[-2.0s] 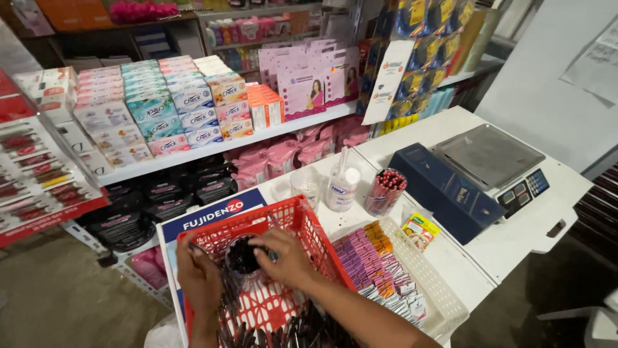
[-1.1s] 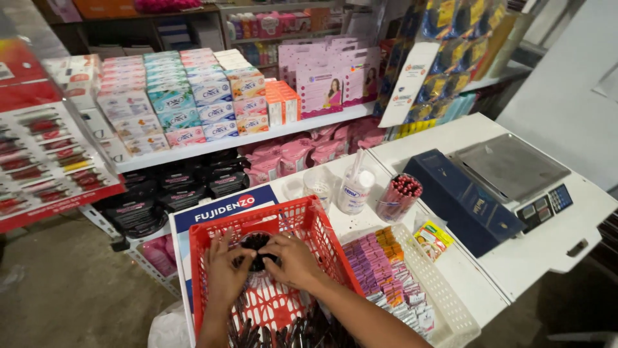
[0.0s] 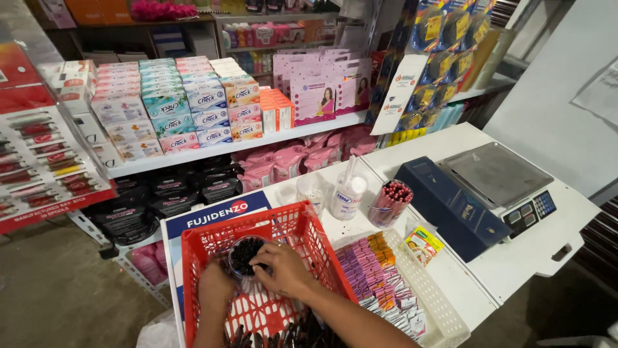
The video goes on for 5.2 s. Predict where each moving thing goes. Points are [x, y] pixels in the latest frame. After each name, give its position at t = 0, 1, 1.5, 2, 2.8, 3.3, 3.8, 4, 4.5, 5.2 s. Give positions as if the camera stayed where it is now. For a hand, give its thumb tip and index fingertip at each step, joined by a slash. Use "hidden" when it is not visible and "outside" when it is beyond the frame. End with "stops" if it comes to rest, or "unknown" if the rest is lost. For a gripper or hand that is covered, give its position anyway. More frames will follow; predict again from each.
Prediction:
clear cup of black pencils: [247, 259] [238, 262] [238, 267] [241, 266] [249, 271] [243, 270] [248, 262] [251, 262] [252, 259] [256, 259]
bunch of dark cosmetic pencils: hidden hidden hidden hidden hidden [221, 292] [213, 278] [215, 274] [221, 253] [235, 254]
left hand: [232, 272]/[222, 263] [219, 248]/[205, 239] [204, 250]/[197, 249] [216, 251]/[204, 243] [234, 259]/[233, 249] [219, 264]/[214, 249] [237, 284]/[209, 271] [243, 287]/[216, 275] [225, 253]/[225, 248] [242, 252]/[244, 252]
right hand: [256, 270]/[253, 264] [247, 269]/[242, 251] [233, 295]/[235, 251] [248, 293]/[234, 269] [244, 296]/[245, 256] [244, 293]/[242, 254] [248, 286]/[246, 246] [251, 288]/[248, 245] [248, 262]/[254, 228] [279, 228]/[287, 210]

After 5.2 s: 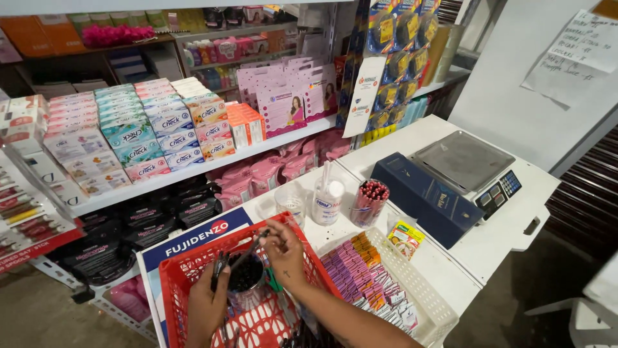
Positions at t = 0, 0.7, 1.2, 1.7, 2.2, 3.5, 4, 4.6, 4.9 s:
bunch of dark cosmetic pencils: [219, 273] [223, 271] [225, 273] [222, 275] [209, 269] [215, 275] [219, 277] [208, 274] [197, 271]
left hand: [226, 270]/[228, 270] [232, 274]/[223, 264] [236, 275]/[228, 270] [234, 276]/[228, 268] [217, 268]/[218, 258] [230, 278]/[225, 270] [238, 283]/[227, 281] [223, 272]/[223, 269] [200, 264]/[215, 260]
right hand: [261, 241]/[266, 222] [251, 251]/[250, 240] [245, 263]/[233, 249] [245, 269]/[230, 256] [248, 273]/[238, 265] [260, 243]/[264, 235] [252, 252]/[256, 244] [241, 275]/[245, 271] [244, 280]/[249, 277]

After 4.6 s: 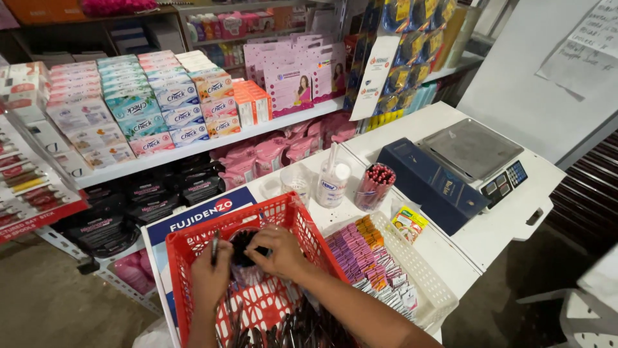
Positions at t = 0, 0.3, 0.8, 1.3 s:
bunch of dark cosmetic pencils: [214, 251] [204, 248] [230, 251] hidden
left hand: [230, 250]/[229, 248] [207, 242]/[221, 238] [241, 244]/[240, 230] [263, 264]/[242, 229]
right hand: [247, 254]/[252, 250] [251, 259]/[255, 256] [252, 252]/[245, 224] [263, 239]/[263, 209]

